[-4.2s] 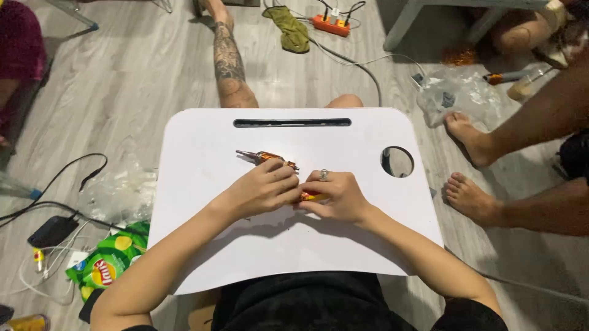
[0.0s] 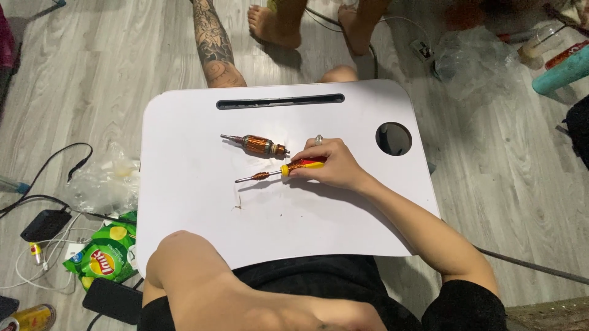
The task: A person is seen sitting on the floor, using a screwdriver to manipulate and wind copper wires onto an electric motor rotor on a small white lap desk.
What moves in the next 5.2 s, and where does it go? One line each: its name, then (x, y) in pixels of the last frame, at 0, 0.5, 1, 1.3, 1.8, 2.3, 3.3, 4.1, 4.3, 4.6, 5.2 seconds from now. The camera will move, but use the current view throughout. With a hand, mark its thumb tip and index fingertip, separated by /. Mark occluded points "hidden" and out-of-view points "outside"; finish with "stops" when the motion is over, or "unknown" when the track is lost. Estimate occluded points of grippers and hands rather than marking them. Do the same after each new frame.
red and yellow screwdriver wrapped with copper wire: (286, 170) (284, 170) (285, 167) (259, 164) (301, 154) (301, 159) (297, 160) (283, 156) (292, 156) (294, 155) (287, 147)
copper-wound motor rotor: (258, 145) (258, 145) (258, 145) (258, 145) (258, 145) (258, 145) (228, 164) (246, 207) stops
right hand: (292, 176)/(293, 162) (289, 175)/(291, 161) (291, 173)/(292, 159) (293, 170)/(288, 158) (294, 162)/(295, 149) (291, 167)/(296, 154) (291, 165)/(296, 152) (292, 162)/(296, 150) (292, 160)/(295, 148) (292, 161)/(295, 147) (294, 155)/(293, 140)

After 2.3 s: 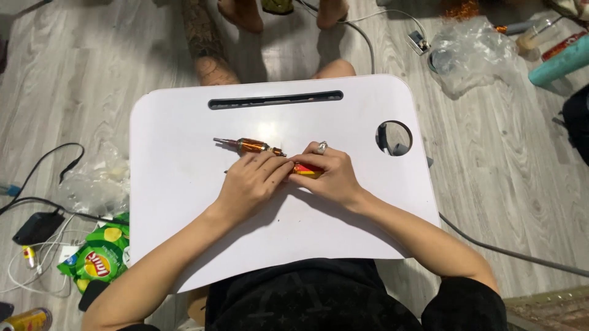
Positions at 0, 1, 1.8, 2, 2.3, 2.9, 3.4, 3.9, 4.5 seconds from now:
red and yellow screwdriver wrapped with copper wire: (298, 168) (294, 169) (280, 165) (289, 165) (291, 164) (284, 156) (278, 151) (287, 154) (290, 156)
copper-wound motor rotor: (252, 146) (223, 174) (238, 219) stops
right hand: (288, 176)/(293, 163) (288, 174)/(293, 161) (289, 171)/(293, 159) (289, 169)/(292, 157) (289, 171)/(292, 156) (291, 164)/(290, 149) (292, 163)/(283, 146) (288, 166)/(287, 159) (291, 165)/(285, 157)

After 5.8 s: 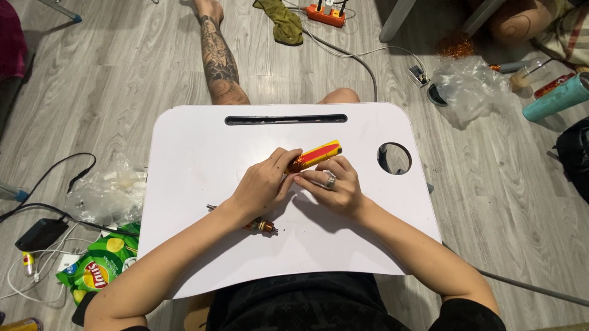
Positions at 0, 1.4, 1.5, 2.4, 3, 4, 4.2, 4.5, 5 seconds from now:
right hand: (299, 180)/(296, 180) (301, 175)/(316, 163) (302, 175)/(318, 162) (305, 167)/(319, 161) (302, 169)/(313, 166) (314, 168)/(308, 170) (313, 169)/(312, 170) (310, 165)/(309, 165) (314, 159)/(319, 159)

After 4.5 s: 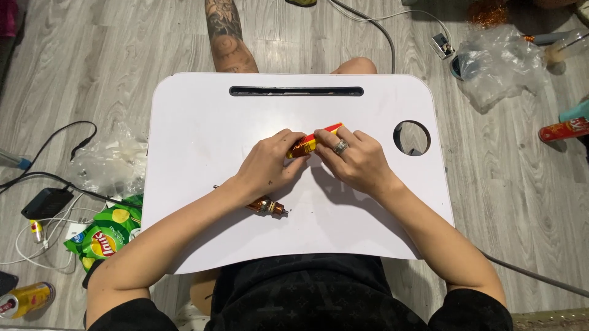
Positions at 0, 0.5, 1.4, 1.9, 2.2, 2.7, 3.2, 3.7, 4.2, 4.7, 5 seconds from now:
right hand: (320, 142)/(319, 143) (324, 136)/(330, 136) (322, 139)/(320, 145) (331, 140)/(319, 131) (315, 144)/(313, 147) (321, 143)/(313, 142) (318, 145)/(314, 145) (317, 147)/(315, 147) (317, 151)/(317, 154) stops

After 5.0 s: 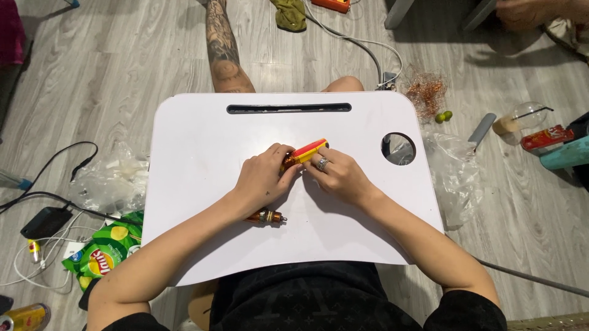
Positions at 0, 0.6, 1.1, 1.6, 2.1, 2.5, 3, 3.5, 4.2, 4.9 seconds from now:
left hand: (299, 165)/(291, 152) (302, 164)/(294, 152) (301, 159)/(294, 149) (299, 154)/(293, 140) (301, 153)/(295, 139) (300, 152)/(297, 137) (292, 148)/(297, 143) (302, 158)/(300, 143) (303, 156)/(307, 139) (306, 162)/(306, 140)
right hand: (310, 163)/(310, 166) (315, 155)/(310, 158) (313, 157)/(310, 160) (303, 165)/(304, 166) (302, 166)/(301, 167) (303, 167)/(297, 166) (304, 165)/(297, 166) (307, 168)/(305, 169) (302, 166)/(305, 164) (311, 161)/(325, 167)

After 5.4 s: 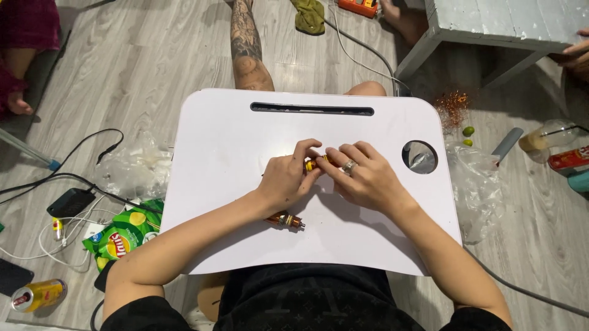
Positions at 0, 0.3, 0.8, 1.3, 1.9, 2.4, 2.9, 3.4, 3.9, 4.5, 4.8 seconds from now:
red and yellow screwdriver wrapped with copper wire: (311, 165) (315, 161) (329, 149) (339, 137) (357, 118) stops
copper-wound motor rotor: (277, 217) (277, 217) (277, 217) (281, 212) (305, 182) stops
left hand: (320, 168)/(317, 144) (325, 169)/(319, 146) (322, 179)/(314, 175) (276, 225)/(283, 205) (302, 195)/(307, 169) (277, 173)/(284, 158) (282, 176)/(289, 155) stops
right hand: (332, 166)/(321, 159) (324, 161)/(324, 156) (339, 159)/(339, 144) (359, 149)/(347, 132) (372, 130)/(367, 105) (368, 131)/(371, 103) (366, 130)/(368, 102) (365, 131)/(365, 103) (363, 132)/(362, 106) (372, 133)/(369, 100) (364, 134)/(366, 102)

